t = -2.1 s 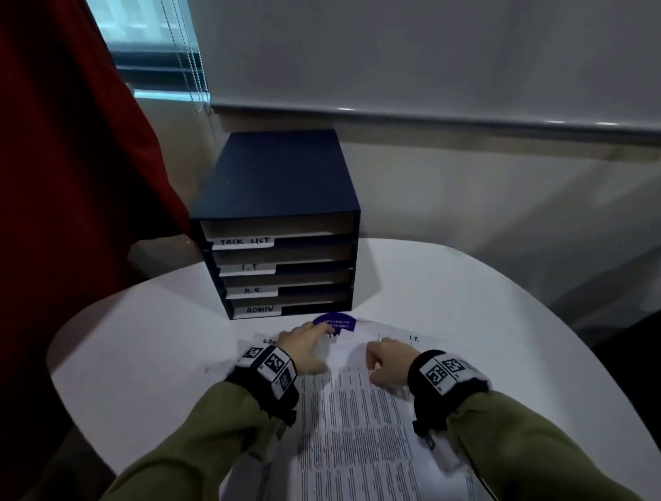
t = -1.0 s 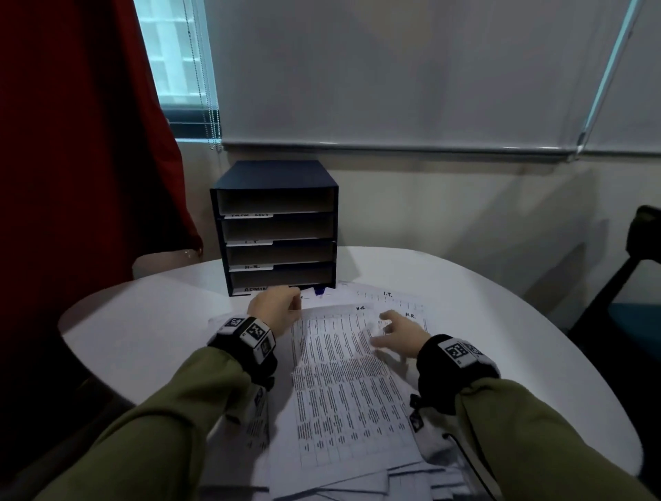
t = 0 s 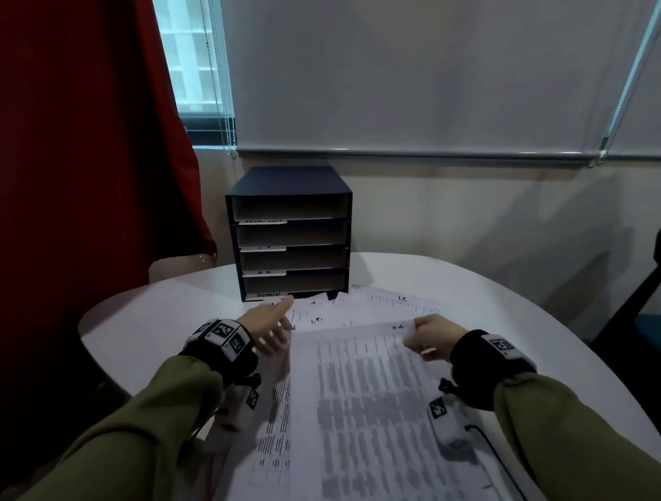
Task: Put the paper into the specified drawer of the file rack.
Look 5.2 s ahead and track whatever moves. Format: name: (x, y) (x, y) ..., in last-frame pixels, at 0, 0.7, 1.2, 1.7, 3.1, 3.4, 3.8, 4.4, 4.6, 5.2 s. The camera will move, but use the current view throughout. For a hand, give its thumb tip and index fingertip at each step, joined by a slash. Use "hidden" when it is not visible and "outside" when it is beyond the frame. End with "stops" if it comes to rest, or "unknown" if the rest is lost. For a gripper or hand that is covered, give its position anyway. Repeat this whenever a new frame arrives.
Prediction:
printed sheet marked H.R.: (377, 418) (350, 416) (333, 410) (345, 404) (299, 313) (296, 288) (300, 271) hidden hidden hidden
printed sheet marked H.R.: hidden (414, 340) (381, 368) (347, 396) (300, 313) (296, 289) (301, 272) hidden hidden hidden
pair of printed sheets marked Admin: hidden hidden hidden hidden (321, 385) (321, 385) (321, 385) (321, 385) (321, 385) (345, 409)
left hand: (296, 299)/(290, 328) (296, 366)/(285, 361) (282, 342)/(274, 341) (312, 332)/(301, 339) (254, 320)/(260, 317) (256, 290)/(252, 288) (257, 284)/(257, 280) (273, 276)/(281, 276) (296, 310)/(302, 309) (295, 328)/(290, 328)
right hand: (417, 349)/(414, 341) (427, 323)/(426, 324) unknown

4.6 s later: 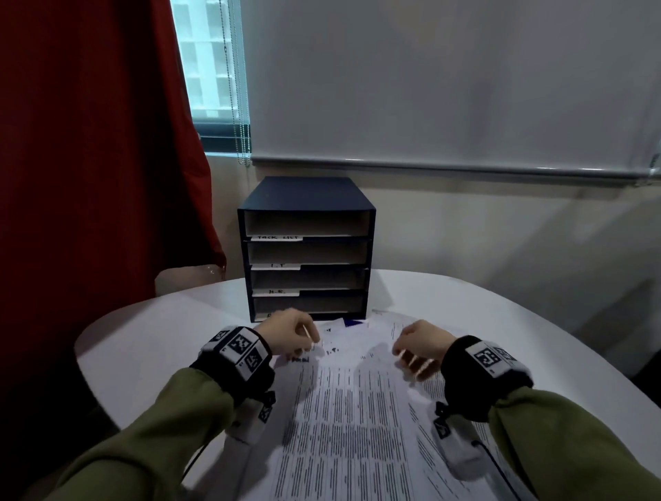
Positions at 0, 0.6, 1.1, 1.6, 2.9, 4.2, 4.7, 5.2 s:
pair of printed sheets marked Admin: (339, 432) (361, 455) (388, 457) (389, 460) (365, 342) (312, 338) (311, 322) (309, 312)
left hand: (310, 341)/(317, 339) (310, 366)/(305, 365) (294, 364)/(309, 366) (287, 331)/(298, 323) (287, 250)/(321, 265) (259, 353)/(262, 355) (269, 323)/(263, 328) (261, 313)/(265, 314)
right hand: (400, 351)/(398, 356) (412, 410)/(415, 398) (440, 403)/(415, 392) (435, 409)/(422, 400) (429, 280)/(435, 277) (368, 348)/(369, 345) (368, 320)/(363, 321) (348, 303)/(345, 299)

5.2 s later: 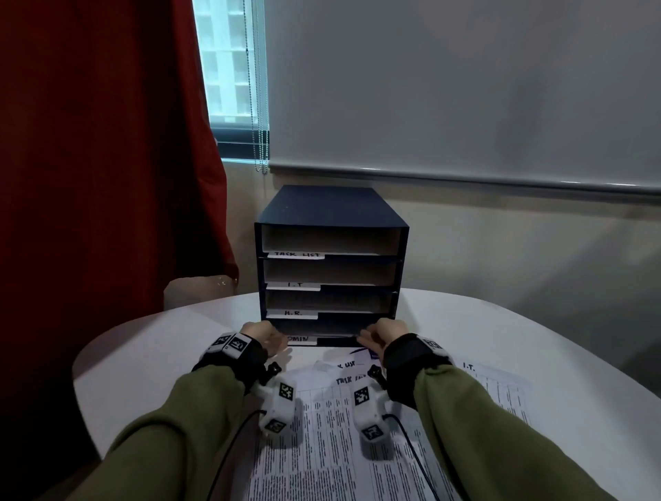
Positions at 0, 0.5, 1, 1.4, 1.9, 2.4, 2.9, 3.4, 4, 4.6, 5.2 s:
pair of printed sheets marked I.T.: (403, 455) (403, 455) (421, 477) (427, 470) (438, 469) (399, 417) (393, 338) (359, 358) (333, 310) (331, 275) (332, 276)
left hand: (275, 337)/(279, 339) (324, 392)/(322, 389) (368, 433)/(358, 418) (358, 465)/(363, 443) (372, 449)/(380, 430) (339, 354)/(330, 334) (346, 325)/(318, 273) (308, 385)/(308, 371) (280, 324)/(281, 320) (286, 284)/(287, 278) (323, 432)/(324, 381)
right hand: (372, 330)/(368, 324) (446, 396)/(444, 403) (489, 465)/(480, 447) (539, 430)/(539, 434) (564, 426)/(556, 410) (486, 420)/(485, 403) (462, 361)/(469, 345) (437, 400)/(424, 388) (412, 362)/(405, 357) (381, 291)/(374, 285) (411, 436)/(408, 443)

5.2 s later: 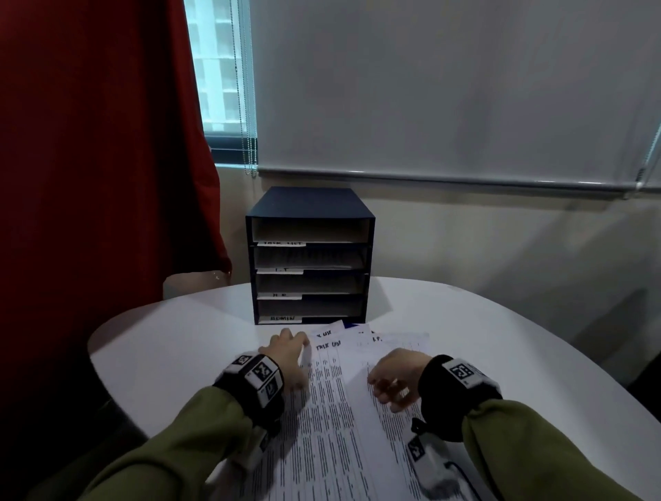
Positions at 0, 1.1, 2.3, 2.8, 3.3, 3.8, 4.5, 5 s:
printed sheet marked Task List: (315, 424) (365, 477) (358, 457) (372, 441) (354, 376) (364, 318) (313, 284) (317, 249)
printed sheet marked Task List: (325, 331) (321, 333) (279, 325) (305, 250) (347, 344) (363, 317) (313, 284) (317, 250)
left hand: (305, 384)/(307, 347) (299, 339)/(308, 328) (250, 300)/(247, 295) (235, 198)/(251, 189) (288, 244)/(307, 255) (315, 307)/(300, 282) (267, 298)/(267, 299) (278, 253)/(274, 262)
right hand: (376, 382)/(374, 388) (439, 423)/(424, 409) (437, 414)/(421, 399) (422, 355)/(414, 348) (411, 289)/(413, 291) (406, 304)/(409, 295) (369, 299)/(370, 295) (377, 268)/(372, 266)

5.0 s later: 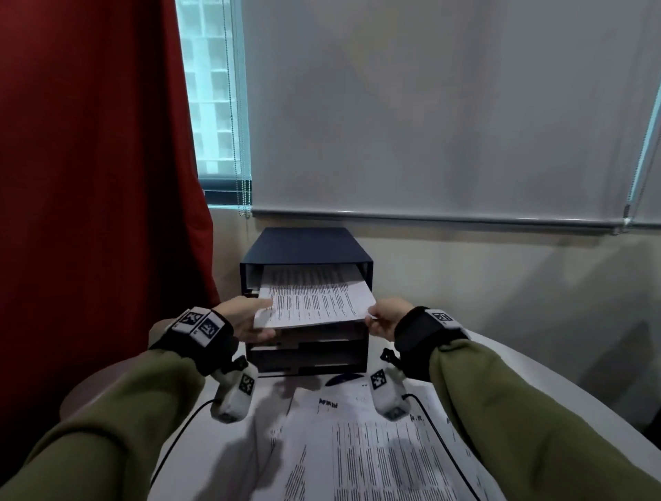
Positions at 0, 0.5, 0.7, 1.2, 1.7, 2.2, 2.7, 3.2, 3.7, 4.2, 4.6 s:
printed sheet marked Task List: (314, 295) (311, 278) stops
printed sheet marked Task List: (314, 295) (311, 278) hidden hidden hidden hidden hidden hidden hidden hidden hidden
printed sheet marked H.R.: (377, 460) (377, 460) (377, 460) (377, 460) outside outside outside outside outside outside outside
printed sheet marked H.R.: hidden hidden hidden hidden hidden hidden hidden hidden hidden (407, 436) (427, 463)
printed sheet marked Admin: (341, 408) (341, 408) (341, 408) (341, 408) (341, 408) (357, 415) (336, 441) (335, 445) (341, 444) (330, 471) (338, 448)
left hand: (274, 301)/(269, 310) (257, 288)/(263, 283) (290, 325)/(296, 327) (320, 426)/(326, 408) (313, 403)/(326, 386) (302, 394)/(304, 395) (282, 473)/(290, 429) (286, 470)/(291, 431) (285, 450)/(292, 428) (271, 468)/(279, 445) (280, 447)/(278, 418)
right hand: (378, 314)/(372, 313) (356, 292)/(346, 288) (368, 335)/(362, 337) (442, 460)/(432, 453) (462, 476)/(443, 464) (443, 463)/(434, 448) (422, 429)/(411, 414) (401, 390)/(399, 393) (425, 429)/(421, 424) (415, 419)/(409, 411) (427, 395)/(426, 390)

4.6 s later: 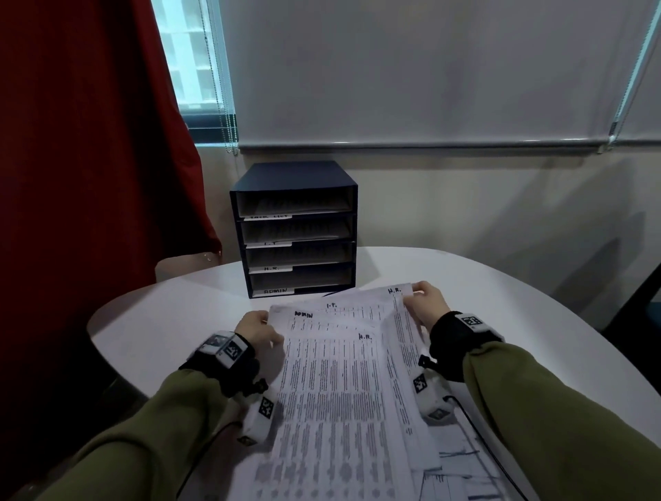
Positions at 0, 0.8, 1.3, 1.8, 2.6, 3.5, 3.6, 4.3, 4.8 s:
printed sheet marked H.R.: (325, 413) (318, 345) (366, 259) (357, 265) (363, 268) (308, 298) (309, 290) (303, 254) (299, 256)
printed sheet marked H.R.: (403, 351) (473, 256) (400, 282) (360, 265) (363, 268) (308, 297) (309, 290) (303, 254) (299, 256)
printed sheet marked Admin: (320, 322) (329, 393) stops
left hand: (280, 343)/(277, 324) (272, 276)/(275, 272) (316, 195)/(320, 193) (297, 225)/(290, 201) (319, 262)/(305, 250) unknown
right hand: (406, 300)/(404, 295) (548, 191)/(551, 186) (438, 188)/(447, 191) (421, 203)/(427, 194) (407, 251)/(401, 238) (359, 309)/(360, 303) (353, 298)/(355, 292) (339, 264)/(333, 262) (381, 319)/(379, 327)

